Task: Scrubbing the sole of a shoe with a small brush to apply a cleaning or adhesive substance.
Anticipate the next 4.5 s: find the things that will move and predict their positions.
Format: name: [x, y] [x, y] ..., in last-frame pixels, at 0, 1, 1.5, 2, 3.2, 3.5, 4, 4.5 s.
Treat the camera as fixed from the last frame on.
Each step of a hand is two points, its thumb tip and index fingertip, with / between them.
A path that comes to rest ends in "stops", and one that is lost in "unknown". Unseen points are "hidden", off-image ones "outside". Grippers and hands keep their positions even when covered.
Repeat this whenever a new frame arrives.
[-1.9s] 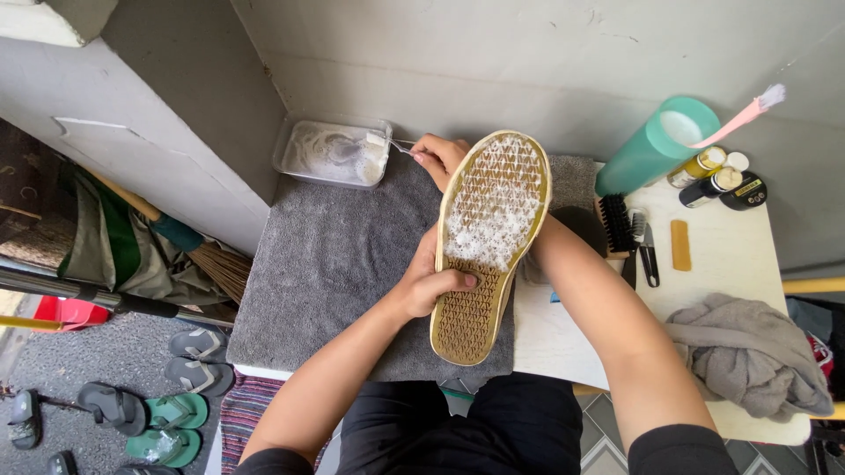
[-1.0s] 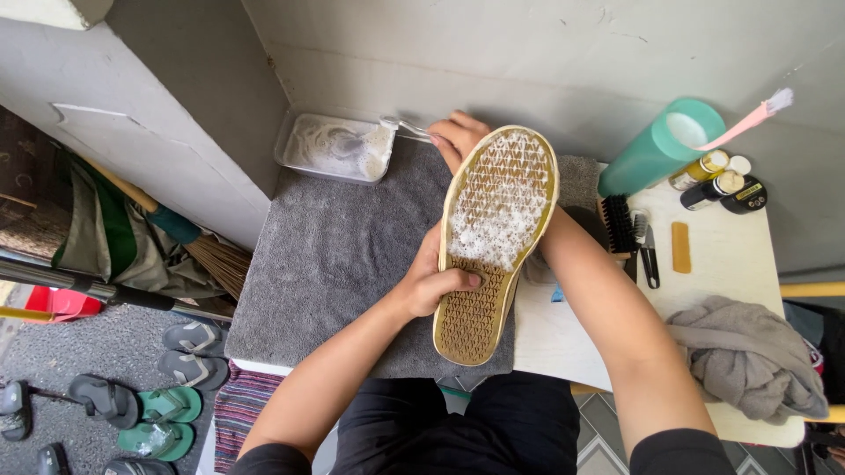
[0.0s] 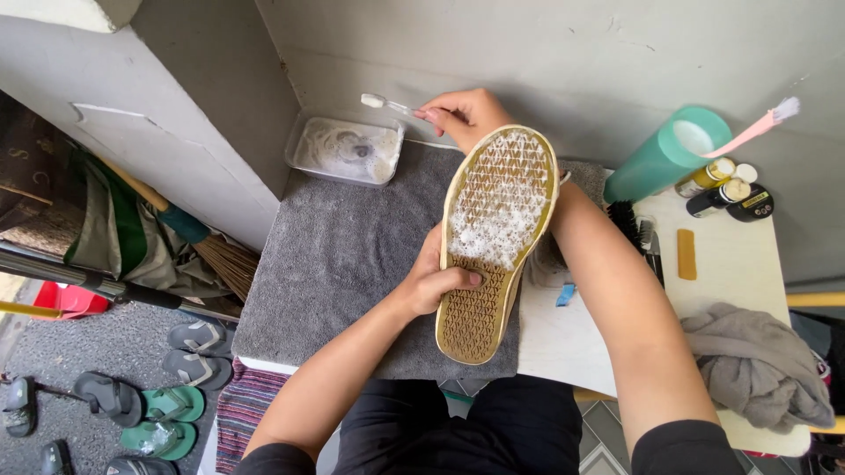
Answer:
sneaker with tan rubber sole: [491, 243] [476, 217] [469, 217] [467, 217] [473, 218] stops
clear-handled toothbrush: [412, 112] [540, 192] [548, 203] [556, 216] [565, 218] [569, 214] [574, 188] [571, 207]
left hand: [465, 277]/[486, 235] [464, 242]/[475, 213] [456, 239]/[466, 210] [454, 241]/[464, 210] [460, 240]/[470, 209] [459, 245]/[469, 215] stops
right hand: [428, 112]/[417, 118] [556, 195]/[541, 187] [564, 205]/[549, 208] [572, 220]/[569, 230] [584, 222]/[579, 230] [586, 217]/[579, 224] [598, 196]/[586, 198] [592, 213]/[580, 215]

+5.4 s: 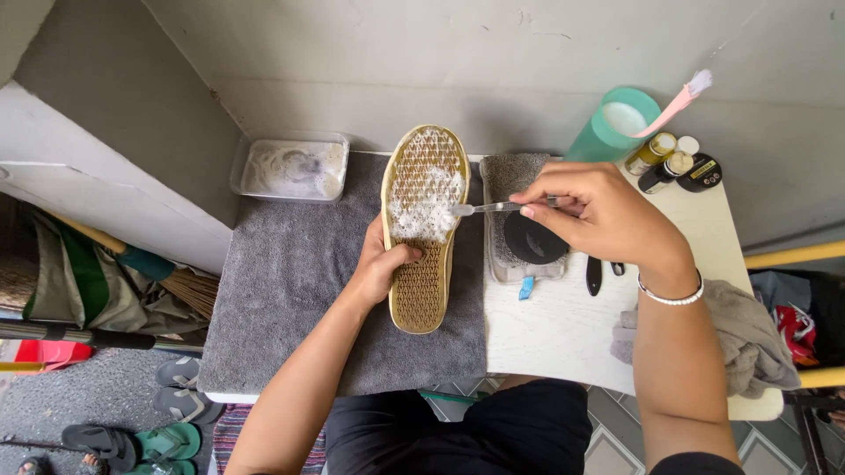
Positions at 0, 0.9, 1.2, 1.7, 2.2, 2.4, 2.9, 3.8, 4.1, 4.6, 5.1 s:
clear-handled toothbrush: [510, 206] [510, 194] [506, 191] [493, 186] [472, 199] [472, 198] [456, 207] [467, 188] [462, 203] [459, 201] [465, 212]
right hand: [531, 208]/[521, 216] [531, 199]/[519, 203] [528, 196]/[516, 201] [515, 189]/[501, 192] [492, 207]/[483, 213] [491, 204]/[483, 209] [472, 212]/[464, 220] [485, 199]/[480, 206] [481, 208]/[473, 218] [479, 206]/[469, 215] [487, 213]/[478, 219]

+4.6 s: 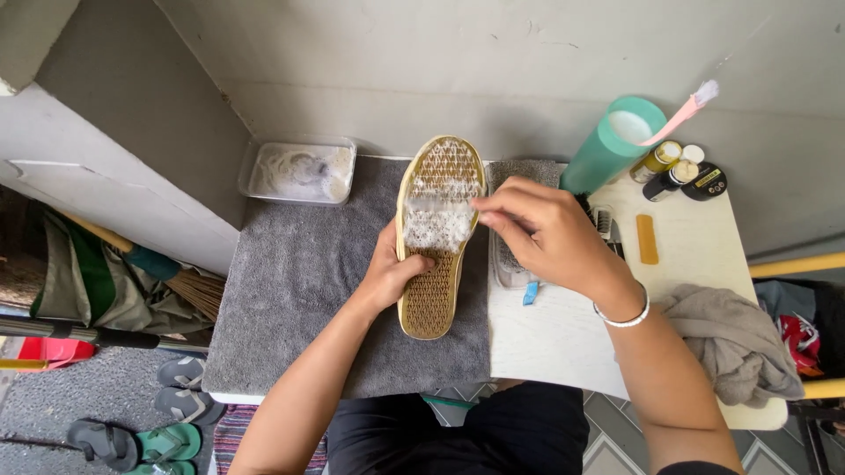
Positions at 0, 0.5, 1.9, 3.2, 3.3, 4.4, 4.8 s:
clear-handled toothbrush: [466, 206] [472, 216] [514, 194] [516, 194] [517, 178] [495, 201] [500, 179]
left hand: [425, 264]/[433, 233] [424, 258]/[433, 226] [421, 262]/[426, 229] [417, 259]/[423, 228] stops
right hand: [486, 211]/[476, 220] [493, 217]/[484, 224] [533, 198]/[523, 203] [534, 199]/[523, 205] [541, 185]/[530, 184] [508, 200]/[500, 206] [515, 181]/[506, 182]

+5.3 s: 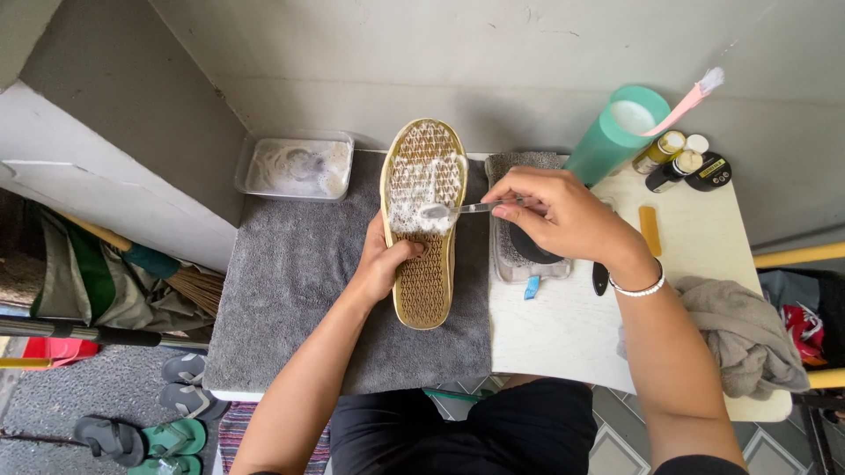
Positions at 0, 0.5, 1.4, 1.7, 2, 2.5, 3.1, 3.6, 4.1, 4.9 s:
sneaker with tan rubber sole: [424, 223] [428, 225] [431, 225] [430, 224] [430, 226] [432, 227] [437, 231] [446, 243] stops
clear-handled toothbrush: [482, 207] [493, 179] [480, 203] [482, 194] [470, 215] [478, 178] [484, 169] [458, 146] [364, 166] [398, 159]
left hand: [415, 249]/[417, 219] [420, 252]/[425, 220] [425, 251]/[431, 220] [424, 252]/[433, 220] [425, 252]/[432, 219] [427, 254]/[434, 223] [430, 257]/[440, 221] [434, 275]/[448, 230] [425, 275]/[440, 236] [429, 274]/[448, 233]
right hand: [497, 204]/[488, 206] [510, 182]/[497, 178] [496, 202]/[484, 199] [504, 198]/[490, 193] [486, 217]/[475, 213] [502, 190]/[486, 180] [504, 178]/[491, 166] [491, 155]/[470, 153] [374, 166]/[366, 171] [406, 155]/[400, 160]

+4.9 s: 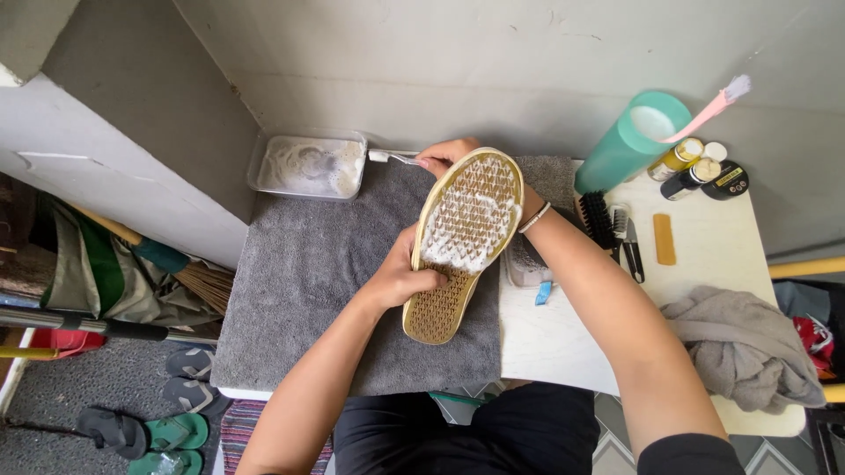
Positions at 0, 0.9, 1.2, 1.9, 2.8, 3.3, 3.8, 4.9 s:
sneaker with tan rubber sole: [458, 244] [435, 224] [432, 226] [439, 227] [442, 230] [445, 233] [449, 232] [441, 238]
clear-handled toothbrush: [412, 161] [559, 155] [530, 171] [519, 169] [516, 171] [518, 168] [507, 175] [415, 147]
left hand: [442, 277]/[463, 236] [422, 253]/[429, 221] [431, 254]/[431, 215] [443, 258]/[441, 215] [445, 260]/[444, 214] [447, 264]/[446, 219] [451, 264]/[452, 217] [444, 284]/[443, 225]
right hand: [421, 157]/[414, 161] [577, 165]/[562, 147] [545, 182]/[533, 166] [540, 180]/[526, 164] [534, 180]/[516, 168] [538, 178]/[520, 171] [532, 182]/[518, 181] [470, 160]/[443, 149]

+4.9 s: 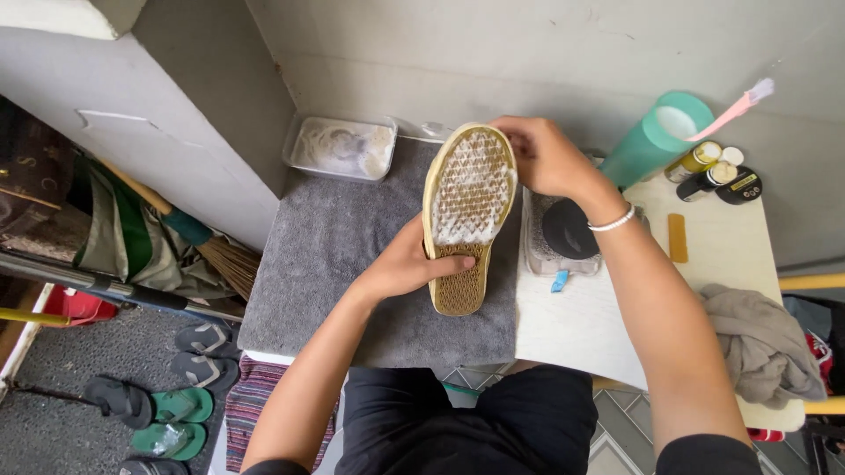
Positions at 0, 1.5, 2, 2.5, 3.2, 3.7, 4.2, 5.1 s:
sneaker with tan rubber sole: [466, 219] [440, 224] [484, 188] [470, 183] [471, 186] stops
clear-handled toothbrush: [446, 132] [455, 86] [591, 124] [562, 161] [556, 167] [567, 170] [560, 189] [565, 167]
left hand: [467, 263]/[468, 207] [462, 266]/[457, 235] [500, 220]/[492, 187] [489, 214]/[480, 184] [488, 219]/[478, 186] [489, 221]/[482, 188] [492, 223]/[484, 190] [489, 229]/[487, 191]
right hand: [497, 147]/[472, 135] [477, 92]/[455, 90] [608, 138]/[593, 117] [575, 169]/[563, 156] [575, 175]/[558, 164] [585, 177]/[569, 170] [577, 191]/[562, 186] [583, 172]/[567, 167]

